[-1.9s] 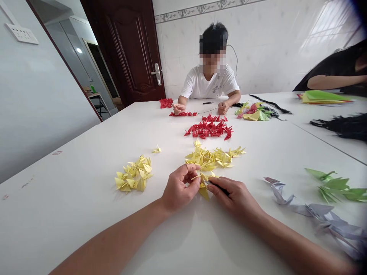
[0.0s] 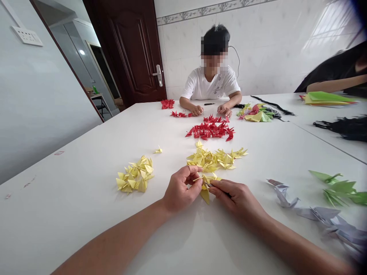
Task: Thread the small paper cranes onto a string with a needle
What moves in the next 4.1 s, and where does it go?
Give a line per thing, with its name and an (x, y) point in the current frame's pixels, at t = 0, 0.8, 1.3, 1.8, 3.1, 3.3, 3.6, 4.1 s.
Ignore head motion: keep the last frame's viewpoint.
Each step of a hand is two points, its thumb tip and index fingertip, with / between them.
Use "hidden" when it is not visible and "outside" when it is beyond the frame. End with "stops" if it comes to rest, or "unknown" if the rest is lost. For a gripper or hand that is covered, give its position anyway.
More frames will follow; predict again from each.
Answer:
black thread snips: (221, 191) (223, 207) (223, 216) (225, 200) (220, 203) (220, 203) (220, 202) (226, 187)
yellow paper crane: (205, 189) (201, 187) (204, 192) (203, 181) hidden hidden hidden hidden
yellow paper crane: (158, 150) (158, 150) (158, 150) (158, 150) hidden hidden (169, 156) (203, 180)
left hand: (203, 182)/(202, 171) (190, 172)/(194, 166) (202, 193)/(206, 191) (199, 182)/(200, 183) (171, 158)/(164, 147) (171, 158)/(165, 148) (175, 156)/(176, 150) (199, 181)/(202, 184)
right hand: (212, 187)/(208, 193) (225, 210)/(207, 208) (228, 216)/(207, 218) (220, 202)/(213, 204) (220, 205)/(207, 205) (220, 205)/(208, 205) (218, 204)/(207, 202) (216, 186)/(212, 181)

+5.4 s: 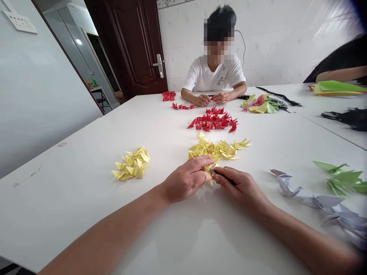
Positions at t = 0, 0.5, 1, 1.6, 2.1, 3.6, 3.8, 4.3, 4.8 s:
black thread snips: (221, 177) (221, 177) (221, 178) (223, 177) (219, 187) (216, 197) (221, 190) (217, 180) (213, 181)
yellow paper crane: (209, 172) (209, 171) (208, 171) (209, 169) (197, 161) hidden hidden hidden hidden
yellow paper crane: hidden hidden hidden hidden hidden (177, 166) (188, 163) (205, 175) (205, 176)
left hand: (208, 180)/(212, 184) (208, 180)/(209, 183) (208, 179)/(208, 181) (204, 175)/(208, 178) (193, 161)/(197, 160) (178, 171)/(182, 159) (187, 170)/(192, 155) (206, 185)/(215, 169) (205, 184)/(214, 167)
right hand: (215, 176)/(209, 175) (215, 176)/(208, 175) (214, 176)/(208, 175) (216, 174)/(210, 174) (208, 196)/(203, 183) (209, 198)/(200, 193) (211, 193)/(206, 184) (213, 181)/(205, 174) (213, 182)/(205, 173)

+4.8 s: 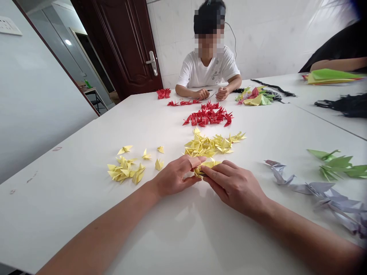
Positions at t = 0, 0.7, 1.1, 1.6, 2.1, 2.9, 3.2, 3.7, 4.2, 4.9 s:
yellow paper crane: (200, 170) (199, 171) (199, 171) (199, 171) (198, 168) (177, 163) (177, 163) (177, 163) hidden hidden
yellow paper crane: (161, 150) (161, 150) (161, 150) (161, 150) (161, 150) (161, 150) (161, 150) (168, 145) (194, 167) (198, 170)
left hand: (200, 179)/(208, 161) (200, 178)/(209, 163) (200, 179)/(208, 163) (200, 180)/(207, 163) (197, 176)/(205, 160) (162, 144)/(166, 141) (156, 149)/(161, 140) (167, 147)/(168, 138) (189, 167)/(196, 158) (192, 171)/(202, 166)

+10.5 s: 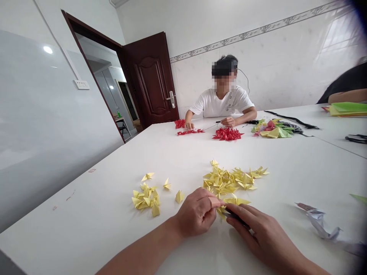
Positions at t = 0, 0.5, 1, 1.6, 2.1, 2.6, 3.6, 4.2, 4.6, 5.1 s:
black thread snips: (236, 217) (237, 216) (236, 217) (236, 217) (238, 216) (240, 216) (245, 215) (236, 217) (240, 215) (235, 219)
yellow paper crane: (222, 210) (217, 203) (216, 202) (216, 203) (196, 197) (196, 197) hidden hidden hidden hidden
yellow paper crane: (167, 185) (167, 185) (167, 185) (167, 185) (167, 185) (166, 182) (219, 202) (218, 206) (219, 205) (221, 211)
left hand: (213, 208)/(225, 206) (208, 200)/(218, 197) (207, 199)/(217, 196) (210, 201)/(218, 200) (157, 169)/(161, 167) (167, 185)/(168, 186) (219, 210)/(222, 197) (218, 213)/(222, 197) (217, 211)/(222, 196) (221, 218)/(227, 203)
right hand: (231, 217)/(221, 207) (232, 216)/(223, 207) (231, 216)/(222, 207) (230, 217)/(223, 207) (231, 217)/(224, 205) (232, 215)/(224, 205) (237, 214)/(228, 202) (233, 217)/(223, 206) (234, 214)/(224, 204) (231, 218)/(218, 207)

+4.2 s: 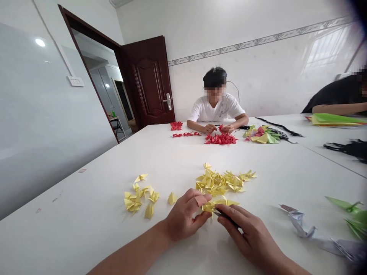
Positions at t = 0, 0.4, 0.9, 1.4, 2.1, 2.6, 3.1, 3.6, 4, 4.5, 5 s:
black thread snips: (227, 218) (230, 216) (225, 220) (224, 216) (222, 220) (222, 218) (231, 222) (228, 224) (226, 228) (224, 225) (222, 226)
yellow paper crane: (210, 207) (210, 206) (212, 212) (211, 211) (211, 215) (203, 203) (191, 199) (191, 199) hidden hidden hidden
yellow paper crane: (172, 199) (172, 199) (172, 199) (172, 199) (172, 199) (172, 199) (172, 199) (179, 202) (204, 207) (208, 214) (210, 218)
left hand: (209, 214)/(213, 198) (208, 213)/(213, 198) (212, 220)/(218, 205) (214, 222)/(220, 206) (214, 222)/(220, 207) (204, 208)/(208, 195) (169, 191)/(173, 184) (178, 205)/(178, 204) (201, 218)/(202, 216) (202, 216)/(212, 213) (207, 221)/(216, 219)
right hand: (224, 218)/(214, 207) (225, 215)/(216, 206) (221, 219)/(210, 209) (221, 221)/(211, 211) (221, 219)/(211, 210) (222, 217)/(213, 211) (221, 220)/(214, 209) (222, 224)/(214, 213) (220, 228)/(212, 218) (221, 224)/(211, 215) (220, 223)/(215, 219)

